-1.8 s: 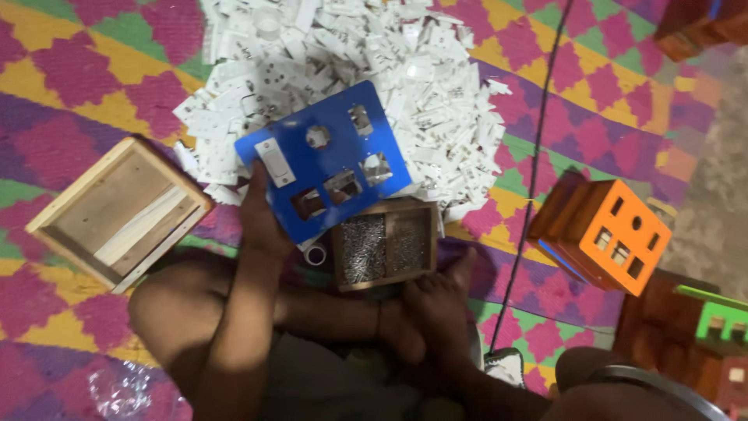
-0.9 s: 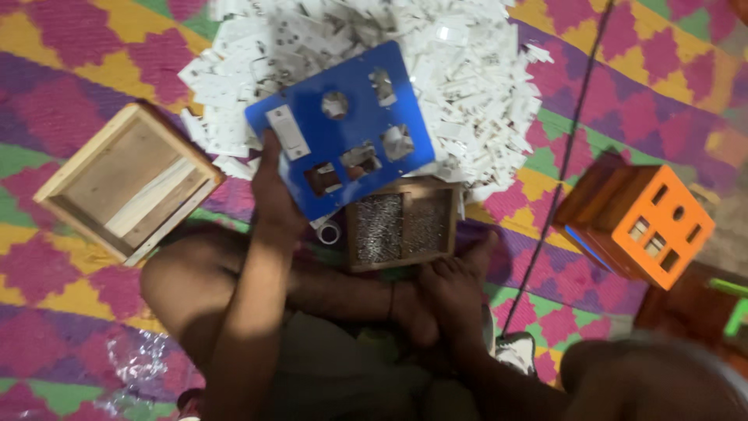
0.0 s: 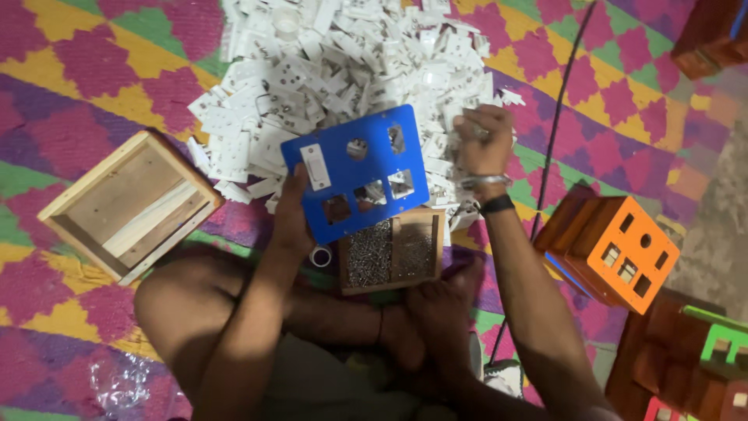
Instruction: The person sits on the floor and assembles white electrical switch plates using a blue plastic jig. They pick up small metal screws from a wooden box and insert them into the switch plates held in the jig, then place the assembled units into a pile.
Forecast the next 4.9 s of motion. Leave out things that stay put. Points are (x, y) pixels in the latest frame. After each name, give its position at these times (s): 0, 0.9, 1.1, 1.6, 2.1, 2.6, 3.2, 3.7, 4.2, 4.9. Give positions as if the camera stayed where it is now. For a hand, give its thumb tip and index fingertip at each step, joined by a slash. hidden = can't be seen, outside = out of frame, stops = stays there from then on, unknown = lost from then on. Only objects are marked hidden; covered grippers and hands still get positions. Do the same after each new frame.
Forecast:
blue plastic plate with cutouts: (358, 172) (393, 197) (393, 198) (360, 169) (365, 171) (386, 190) (387, 189) (357, 168) (362, 170) (394, 200)
white rectangular switch: (470, 127) (434, 171) (435, 170) (397, 134) (402, 138) (425, 160) (426, 157) (391, 131) (397, 136) (434, 176)
left hand: (297, 168)/(333, 159) (333, 174)/(367, 167) (333, 179)/(360, 164) (292, 159)/(330, 150) (301, 159)/(340, 154) (326, 170)/(355, 165) (326, 168)/(357, 167) (288, 163)/(324, 147) (298, 160)/(334, 154) (340, 176)/(363, 173)
right hand: (455, 110)/(465, 102) (441, 172)/(448, 180) (442, 169)/(449, 178) (367, 263)/(379, 248) (379, 255)/(379, 247) (437, 181)/(435, 175) (440, 175)/(458, 170) (374, 248)/(387, 246) (403, 252)/(402, 239) (455, 173)/(449, 166)

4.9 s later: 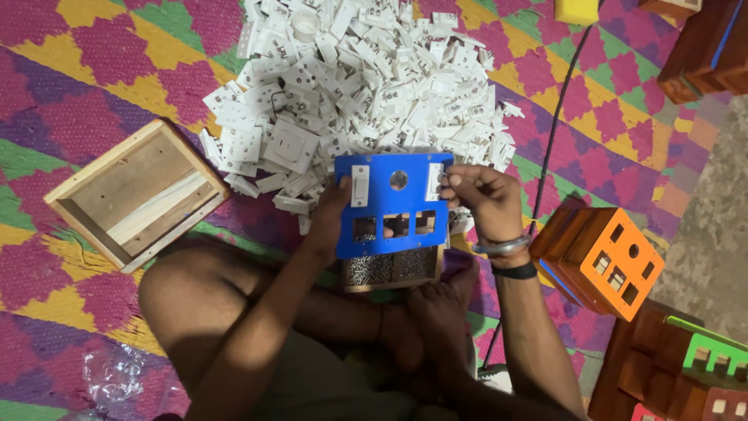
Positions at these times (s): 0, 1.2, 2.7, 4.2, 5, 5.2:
blue plastic plate with cutouts: (395, 203) (409, 245) (331, 198) (358, 218) (362, 219) (364, 219)
white rectangular switch: (435, 181) (429, 209) (379, 179) (402, 198) stops
left hand: (344, 177)/(366, 176) (399, 253)/(400, 212) (353, 204)/(372, 181) (381, 220)/(397, 202) stops
right hand: (455, 180)/(450, 172) (451, 211)/(446, 200) (407, 247)/(401, 227) (419, 211)/(412, 215) (415, 211)/(418, 212) (419, 206)/(421, 214)

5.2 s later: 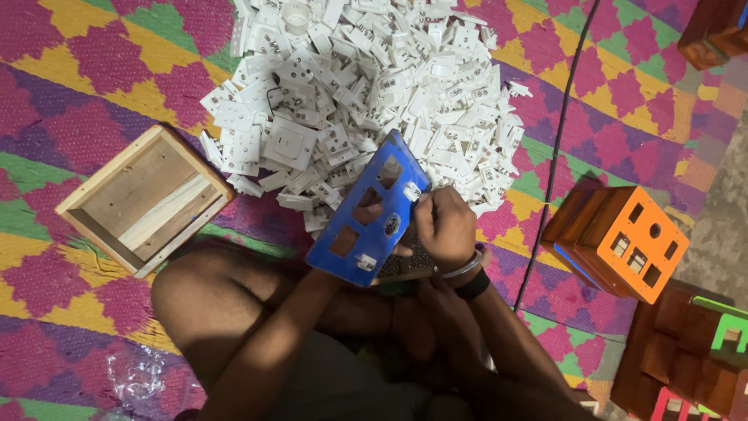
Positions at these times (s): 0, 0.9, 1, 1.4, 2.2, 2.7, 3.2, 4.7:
blue plastic plate with cutouts: (370, 212) (364, 209) (355, 204) (348, 201) (350, 201) (341, 195) (355, 204) (391, 224)
white rectangular switch: (413, 192) (408, 188) (402, 180) (393, 175) (394, 175) (386, 171) (399, 182) hidden
left hand: (389, 215)/(404, 196) (391, 210)/(405, 191) (390, 209)/(404, 190) (386, 206)/(402, 189) (385, 201)/(401, 185) (364, 196)/(383, 179) (376, 205)/(395, 189) (397, 219)/(410, 203)
right hand: (426, 195)/(429, 203) (449, 191)/(430, 201) (430, 215)/(429, 182) (416, 229)/(415, 192) (414, 228)/(395, 219) (414, 256)/(412, 241) (425, 243)/(421, 233) (431, 199)/(433, 199)

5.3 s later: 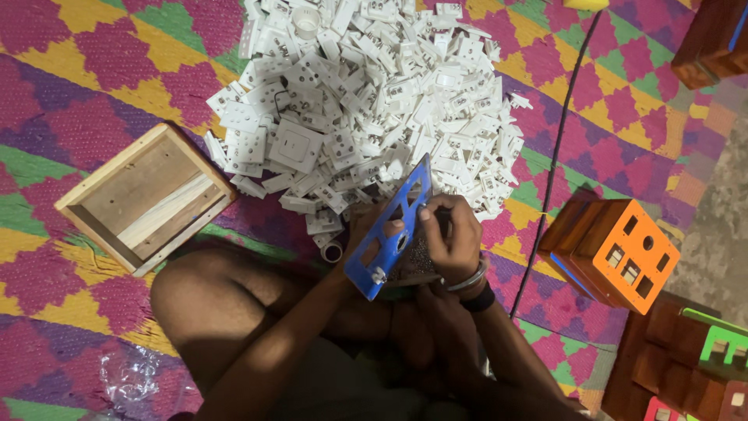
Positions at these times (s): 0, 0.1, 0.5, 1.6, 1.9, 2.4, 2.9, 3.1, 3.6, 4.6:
blue plastic plate with cutouts: (390, 228) (395, 232) (394, 233) (391, 228) (363, 197) (282, 148) (288, 144) (301, 150) (364, 176) (398, 185)
white rectangular switch: hidden hidden (428, 217) (404, 188) (403, 166) (291, 97) (297, 95) (312, 101) (394, 138) (429, 150)
white square socket: hidden hidden hidden hidden hidden hidden hidden hidden (487, 129) (378, 222)
left hand: (404, 224)/(409, 207) (407, 226)/(411, 209) (410, 228)/(418, 208) (386, 237)/(378, 183) (289, 164)/(325, 141) (193, 167)/(226, 126) (196, 152)/(230, 111) (212, 154)/(245, 117) (289, 155)/(327, 134) (327, 154)/(369, 135)
right hand: (429, 212)/(435, 209) (434, 204)/(435, 206) (439, 204)/(447, 201) (453, 231)/(446, 227) (433, 224)/(429, 217) (449, 163)/(452, 142) (428, 107)/(411, 70) (469, 40)/outside (498, 131)/(510, 104) (403, 224)/(402, 215)

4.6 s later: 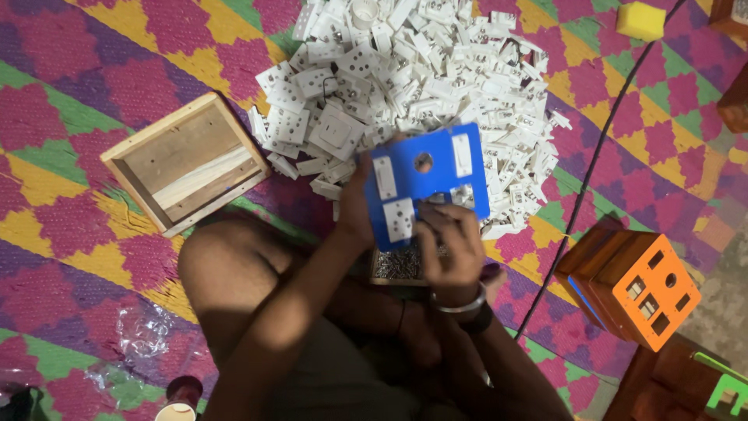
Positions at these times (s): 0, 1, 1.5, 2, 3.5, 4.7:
blue plastic plate with cutouts: (425, 186) (415, 175) (422, 180) (406, 162) (437, 194) (447, 178)
white rectangular switch: (462, 156) (449, 142) (458, 147) (435, 123) (471, 167) (493, 148)
white square socket: (400, 220) (392, 211) (402, 215) (387, 203) (411, 229) (414, 183)
left hand: (360, 146)/(404, 133) (352, 146)/(389, 131) (366, 158)/(399, 141) (333, 148)/(371, 122) (385, 174)/(418, 156) (400, 197)/(404, 172)
right hand: (425, 225)/(426, 216) (417, 243)/(416, 236) (413, 237)/(410, 231) (413, 246)/(418, 234) (416, 218)/(430, 221) (494, 179)/(490, 177)

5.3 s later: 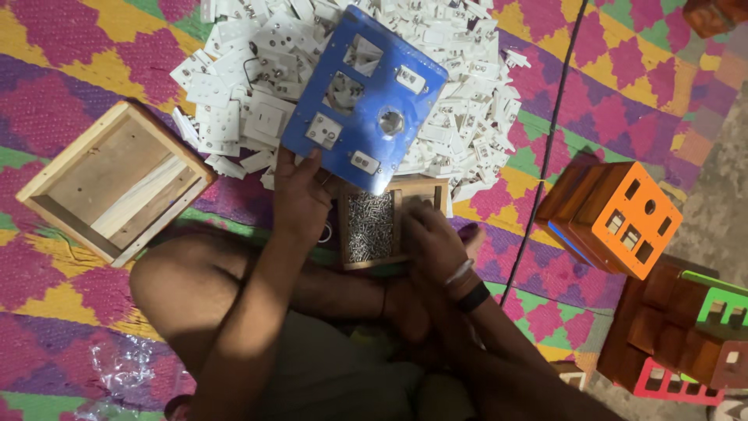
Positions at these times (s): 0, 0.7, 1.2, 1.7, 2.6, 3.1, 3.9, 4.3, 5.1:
blue plastic plate with cutouts: (365, 101) (395, 120) (412, 132) (411, 132) (412, 129) (404, 130) (405, 127) (387, 113) (434, 154)
white rectangular switch: (410, 80) (437, 103) (452, 119) (448, 119) (451, 118) (439, 114) (441, 113) (427, 91) hidden
white square socket: (324, 131) (361, 142) (381, 157) (382, 160) (383, 159) (377, 160) (376, 157) (355, 143) (401, 177)
left hand: (316, 152)/(307, 127) (353, 164)/(341, 138) (373, 176)/(362, 147) (378, 178)/(365, 148) (378, 178)/(365, 152) (373, 177)/(361, 153) (373, 174)/(360, 150) (351, 165)/(335, 138) (395, 193)/(390, 161)
right hand: (409, 236)/(404, 218) (417, 232)/(417, 228) (402, 166)/(400, 169) (402, 168)/(401, 168) (392, 174)/(402, 174) (380, 193)/(398, 166) (385, 193)/(400, 169) (415, 245)/(412, 224) (412, 168)/(412, 161)

